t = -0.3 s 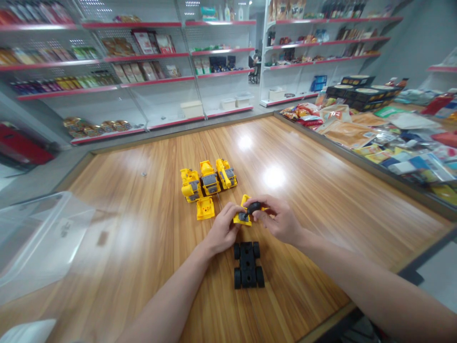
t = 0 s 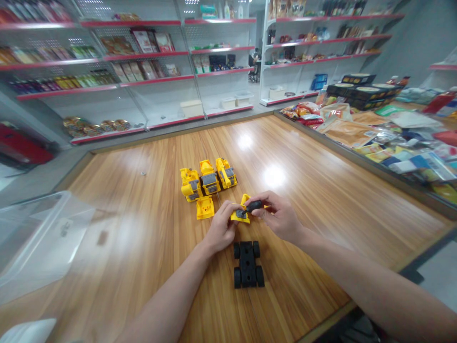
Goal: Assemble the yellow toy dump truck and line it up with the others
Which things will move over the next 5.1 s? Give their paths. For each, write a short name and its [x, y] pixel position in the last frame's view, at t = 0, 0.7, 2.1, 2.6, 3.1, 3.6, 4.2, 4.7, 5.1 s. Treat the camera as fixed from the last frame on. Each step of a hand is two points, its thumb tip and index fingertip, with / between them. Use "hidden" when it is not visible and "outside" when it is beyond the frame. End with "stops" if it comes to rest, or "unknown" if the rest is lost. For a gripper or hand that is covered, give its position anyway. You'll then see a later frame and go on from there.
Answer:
black screwdriver: [254, 206] [256, 203] [274, 197] [268, 204] [265, 202] [269, 201] [268, 202] stops
yellow truck cab with gray roof: [241, 215] [240, 214] [233, 211] [223, 202] [234, 207] [244, 207] [244, 210] stops
left hand: [235, 223]/[244, 212] [237, 220]/[244, 212] [239, 217]/[232, 207] [220, 214]/[227, 195] [234, 212]/[227, 195] [246, 222]/[240, 196] [242, 222]/[241, 202] stops
right hand: [253, 212]/[251, 203] [254, 210]/[252, 200] [262, 197]/[260, 191] [254, 210]/[254, 201] [257, 200]/[257, 203] [253, 202]/[253, 205] [252, 205]/[255, 206] [251, 208]/[256, 210] [251, 209]/[258, 215]

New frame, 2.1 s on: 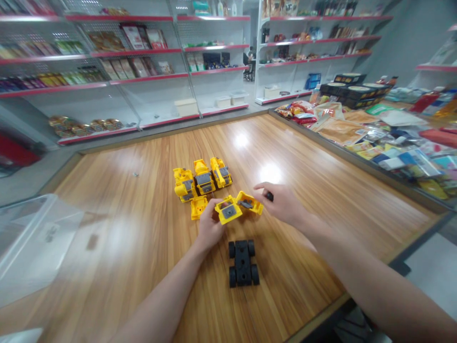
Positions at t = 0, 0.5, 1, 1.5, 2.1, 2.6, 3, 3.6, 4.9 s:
black screwdriver: [268, 195] [263, 203] [260, 200] [264, 200] [262, 201] [260, 203] [259, 202] [259, 204] [257, 209]
yellow truck cab with gray roof: [228, 211] [217, 201] [229, 207] [238, 206] [239, 209] [239, 210] [240, 211] [233, 221] [233, 227]
yellow dump bed: [249, 203] [247, 202] [246, 202] [246, 198] [246, 198] [246, 198] [246, 198] [246, 201] [244, 212]
left hand: [234, 216]/[227, 207] [215, 214]/[222, 195] [229, 211]/[222, 195] [241, 221]/[235, 196] [237, 221]/[236, 201] [238, 223]/[235, 203] [239, 224]/[238, 202] [229, 215]/[235, 213] [232, 218]/[242, 216]
right hand: [257, 196]/[255, 190] [249, 209]/[249, 200] [252, 199]/[252, 202] [248, 201]/[248, 204] [247, 204]/[250, 205] [246, 207]/[251, 209] [246, 208]/[253, 214] [255, 205]/[251, 203] [246, 210]/[246, 212]

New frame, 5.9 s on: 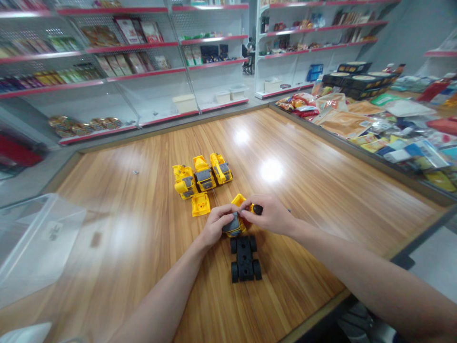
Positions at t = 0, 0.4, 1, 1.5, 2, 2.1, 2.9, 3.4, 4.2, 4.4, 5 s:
black screwdriver: [257, 210] [256, 210] [255, 212] [255, 212] [257, 196] [257, 198] [253, 203] [253, 203] [251, 208] stops
right hand: [244, 213]/[241, 212] [245, 216]/[240, 217] [243, 218]/[241, 216] [242, 217]/[237, 214] [250, 203]/[246, 197] [249, 205]/[247, 200] [247, 210]/[244, 206] [245, 210]/[243, 204] [246, 215]/[242, 209] stops

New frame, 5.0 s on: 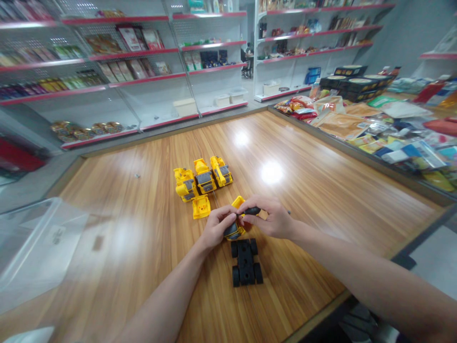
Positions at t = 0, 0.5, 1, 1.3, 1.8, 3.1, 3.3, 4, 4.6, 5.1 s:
black screwdriver: [251, 211] [254, 212] [254, 214] [249, 206] [249, 204] stops
right hand: [246, 219]/[241, 212] [247, 222]/[241, 218] [247, 223]/[242, 224] [249, 213]/[242, 206] [248, 211]/[243, 201] [249, 204]/[244, 197] [252, 205]/[244, 198] [250, 203]/[244, 196] [251, 206]/[241, 201] [249, 206]/[242, 200]

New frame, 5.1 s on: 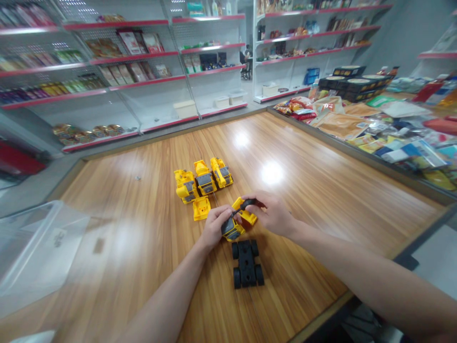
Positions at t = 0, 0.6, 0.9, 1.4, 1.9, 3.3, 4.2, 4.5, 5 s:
black screwdriver: [248, 203] [248, 206] [249, 206] [255, 201] [252, 211] [265, 237] [268, 200] [266, 201] [265, 202]
yellow truck cab with gray roof: [232, 229] [232, 229] [232, 229] [231, 228] [236, 217] [255, 256] [251, 195] stops
black wheeled truck chassis: [247, 264] [247, 264] [247, 264] [247, 264] [247, 264] [245, 238] [236, 207] [237, 208] [240, 209]
left hand: [233, 210]/[240, 220] [232, 211]/[239, 221] [232, 211]/[239, 222] [231, 211]/[237, 219] [228, 209]/[230, 209] [248, 253]/[259, 233] [225, 214]/[227, 193] [229, 215]/[228, 193] [232, 216]/[230, 194]
right hand: [249, 207]/[242, 201] [249, 210]/[240, 204] [248, 211]/[241, 206] [248, 206]/[248, 202] [239, 234]/[236, 206] [269, 270]/[257, 250] [251, 204]/[250, 191] stops

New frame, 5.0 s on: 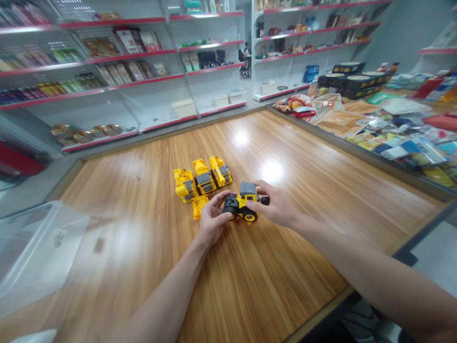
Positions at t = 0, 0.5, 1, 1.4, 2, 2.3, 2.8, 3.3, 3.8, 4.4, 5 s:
black screwdriver: [264, 200] [266, 199] [264, 199] [266, 199] [267, 199] [266, 201] [262, 206] [259, 210] [260, 208] stops
yellow truck cab with gray roof: [247, 194] [248, 193] [247, 195] [248, 194] [248, 195] [248, 196] [245, 200] [241, 203] [243, 208] [245, 211] [245, 212]
black wheeled truck chassis: [239, 208] [237, 206] [239, 207] [238, 206] [239, 207] [238, 207] [230, 201] [227, 202] [229, 202] stops
left hand: [232, 215]/[229, 193] [229, 212]/[226, 191] [233, 215]/[229, 193] [231, 212]/[227, 192] [235, 214]/[229, 192] [236, 214]/[228, 193] [233, 210]/[222, 191] [231, 207]/[219, 194] [234, 209]/[221, 199] [234, 212]/[224, 200] [234, 213]/[225, 200]
right hand: [249, 204]/[246, 189] [249, 204]/[245, 188] [249, 204]/[245, 190] [249, 205]/[245, 188] [252, 209]/[247, 191] [252, 210]/[248, 193] [253, 210]/[243, 190] [247, 216]/[239, 185] [246, 215]/[241, 186] [247, 218]/[239, 197] [247, 219]/[239, 203]

